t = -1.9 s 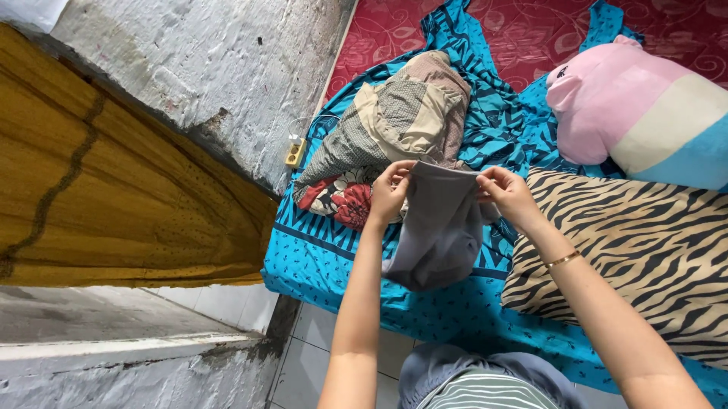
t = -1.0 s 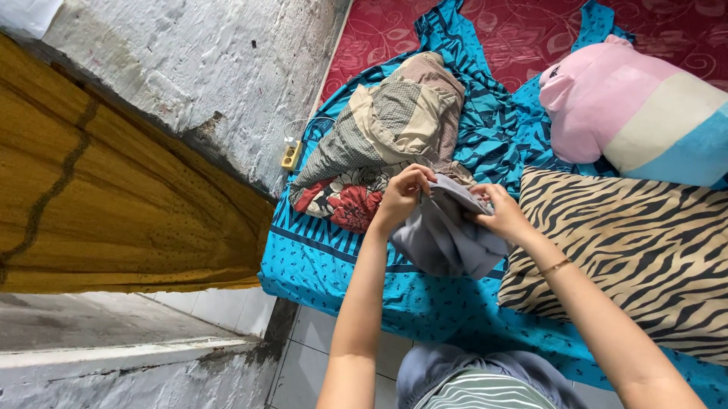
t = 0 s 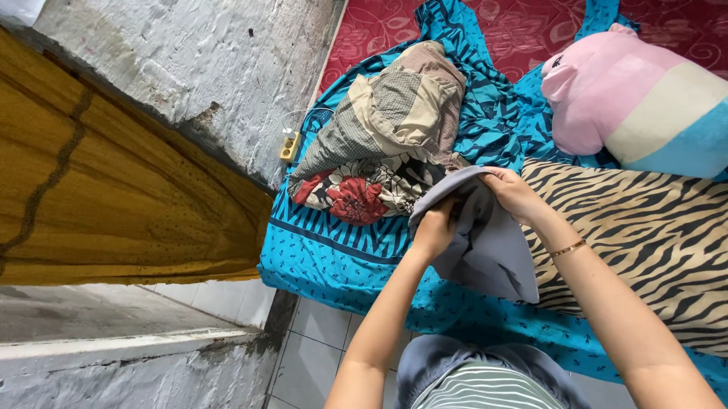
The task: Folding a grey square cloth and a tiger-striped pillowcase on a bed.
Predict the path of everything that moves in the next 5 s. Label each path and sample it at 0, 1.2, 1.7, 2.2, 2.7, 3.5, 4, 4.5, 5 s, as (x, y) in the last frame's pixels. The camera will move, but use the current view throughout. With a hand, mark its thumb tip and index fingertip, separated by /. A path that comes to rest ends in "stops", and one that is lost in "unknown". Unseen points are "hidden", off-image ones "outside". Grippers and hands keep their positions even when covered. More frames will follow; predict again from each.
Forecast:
grey cloth pillowcase: (482, 236) (462, 211) (462, 203) (444, 203) (455, 213) (451, 210) (471, 201) (494, 176) (523, 138)
left hand: (452, 218)/(459, 202) (430, 159)/(431, 155) (426, 156)/(427, 154) (385, 145)/(381, 142) (428, 175)/(437, 164) (417, 174)/(430, 166) (376, 171)/(380, 163) (376, 191)/(374, 175) (338, 171)/(336, 166)
right hand: (480, 174)/(467, 176) (477, 192)/(476, 186) (464, 204)/(472, 173) (464, 183)/(467, 179) (460, 172)/(455, 175) (482, 206)/(483, 201) (558, 137)/(552, 134) (597, 80)/(589, 81) outside

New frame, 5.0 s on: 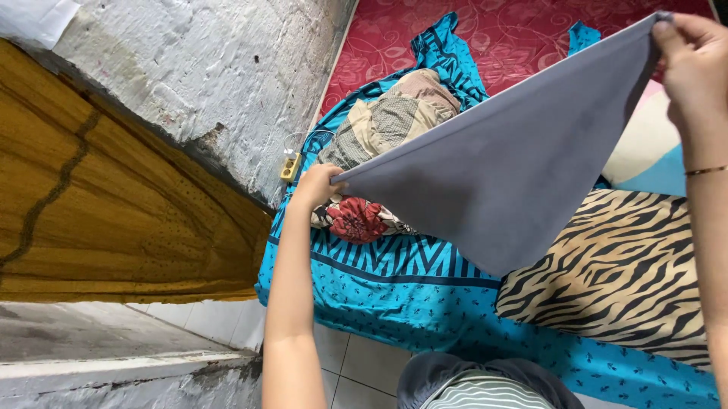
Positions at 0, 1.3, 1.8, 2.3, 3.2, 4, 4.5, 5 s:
grey cloth pillowcase: (523, 159) (504, 98) (560, 97) (624, 48) (481, 211) (463, 203) (449, 199) (446, 203)
left hand: (345, 186)/(343, 182) (270, 71)/(272, 82) (396, 7)/(395, 10) (383, 17)/(387, 13) (382, 237)/(381, 239) (515, 256)/(520, 258) (522, 252)/(515, 256) (449, 256)/(449, 249)

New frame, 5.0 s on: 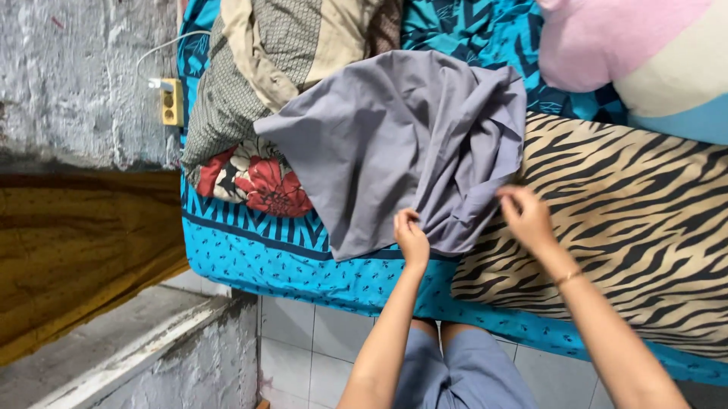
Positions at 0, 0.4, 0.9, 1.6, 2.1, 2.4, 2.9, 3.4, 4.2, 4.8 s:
grey cloth pillowcase: (398, 148) (378, 147) (374, 142) (370, 140) (356, 141) (358, 144) (367, 126) (374, 137) (401, 155) (509, 152)
left hand: (409, 222)/(408, 212) (376, 218)/(372, 214) (393, 206)/(394, 191) (385, 207)/(388, 192) (308, 221)/(306, 205) (314, 216)/(303, 204) (319, 182)/(289, 181) (279, 153)/(263, 153) (176, 117)/(167, 91) (132, 92)/(165, 51)
right hand: (502, 198)/(499, 193) (486, 137)/(486, 128) (412, 196)/(399, 186) (425, 172)/(430, 169) (478, 112)/(474, 104) (461, 99)/(459, 96) (506, 60)/(505, 63) (546, 15)/(557, 10) (704, 44)/(649, 22) outside

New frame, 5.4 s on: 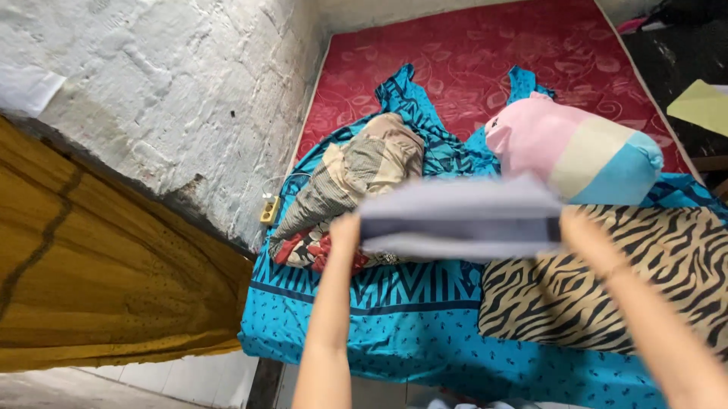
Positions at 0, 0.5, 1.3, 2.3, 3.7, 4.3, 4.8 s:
grey cloth pillowcase: (461, 218) (447, 201) (444, 161) (446, 133) (311, 133) (186, 219) (181, 212)
left hand: (354, 221)/(354, 220) (344, 185)/(346, 180) (335, 162)/(335, 160) (326, 130)/(326, 129) (196, 185)/(186, 152) (66, 328)/(30, 319) (85, 328)/(85, 328)
right hand: (554, 220)/(557, 217) (554, 148)/(558, 138) (564, 127)/(574, 113) (562, 125)/(578, 104) (398, 67)/(388, 52) (241, 138)/(212, 128) (231, 137)/(223, 118)

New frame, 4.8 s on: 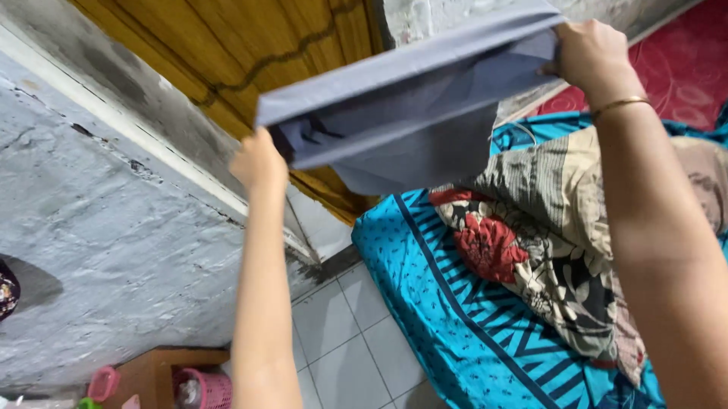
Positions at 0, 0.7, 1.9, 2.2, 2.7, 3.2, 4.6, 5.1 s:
grey cloth pillowcase: (409, 114) (541, 230) (544, 280) stops
left hand: (263, 143)/(264, 141) (443, 292)/(441, 291) outside outside outside outside outside outside
right hand: (537, 70)/(557, 36) (694, 273)/(723, 262) outside outside outside outside outside outside

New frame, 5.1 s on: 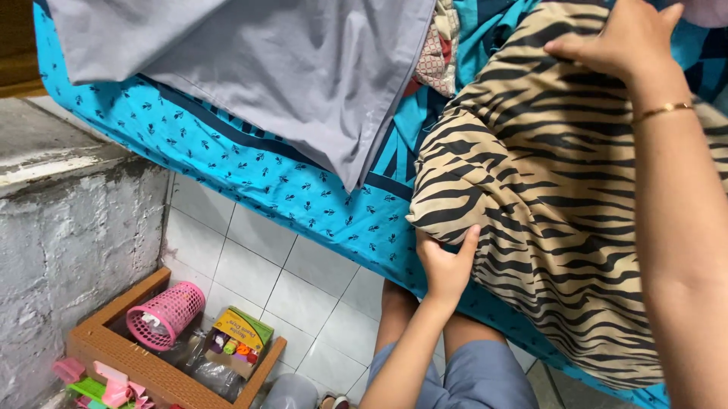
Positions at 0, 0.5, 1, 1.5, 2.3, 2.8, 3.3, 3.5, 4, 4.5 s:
grey cloth pillowcase: (262, 57) (262, 57) (262, 57) (281, 68) (273, 94) (278, 62) (298, 52) (302, 56) (309, 82) (306, 84)
tiger-striped pillow: (591, 193) (591, 227) (610, 234) (586, 235) (575, 218) (586, 206) (601, 195) (600, 201) (582, 219) (556, 224)
left hand: (477, 227)/(448, 212) (477, 216)/(455, 204) (486, 168)/(479, 166) (357, 177)/(347, 181) (398, 181)/(369, 151) (422, 1)/outside outside (455, 4)/outside (410, 168)/(403, 170) (376, 144)/(380, 143)
right hand: (553, 51)/(604, 4) (528, 172)/(578, 86) (490, 185)/(540, 147) (505, 193)/(556, 164) (515, 186)/(577, 150) (490, 175)/(544, 131) (492, 179)/(539, 134) (513, 176)/(580, 131) (527, 174)/(585, 143) (490, 182)/(532, 150)

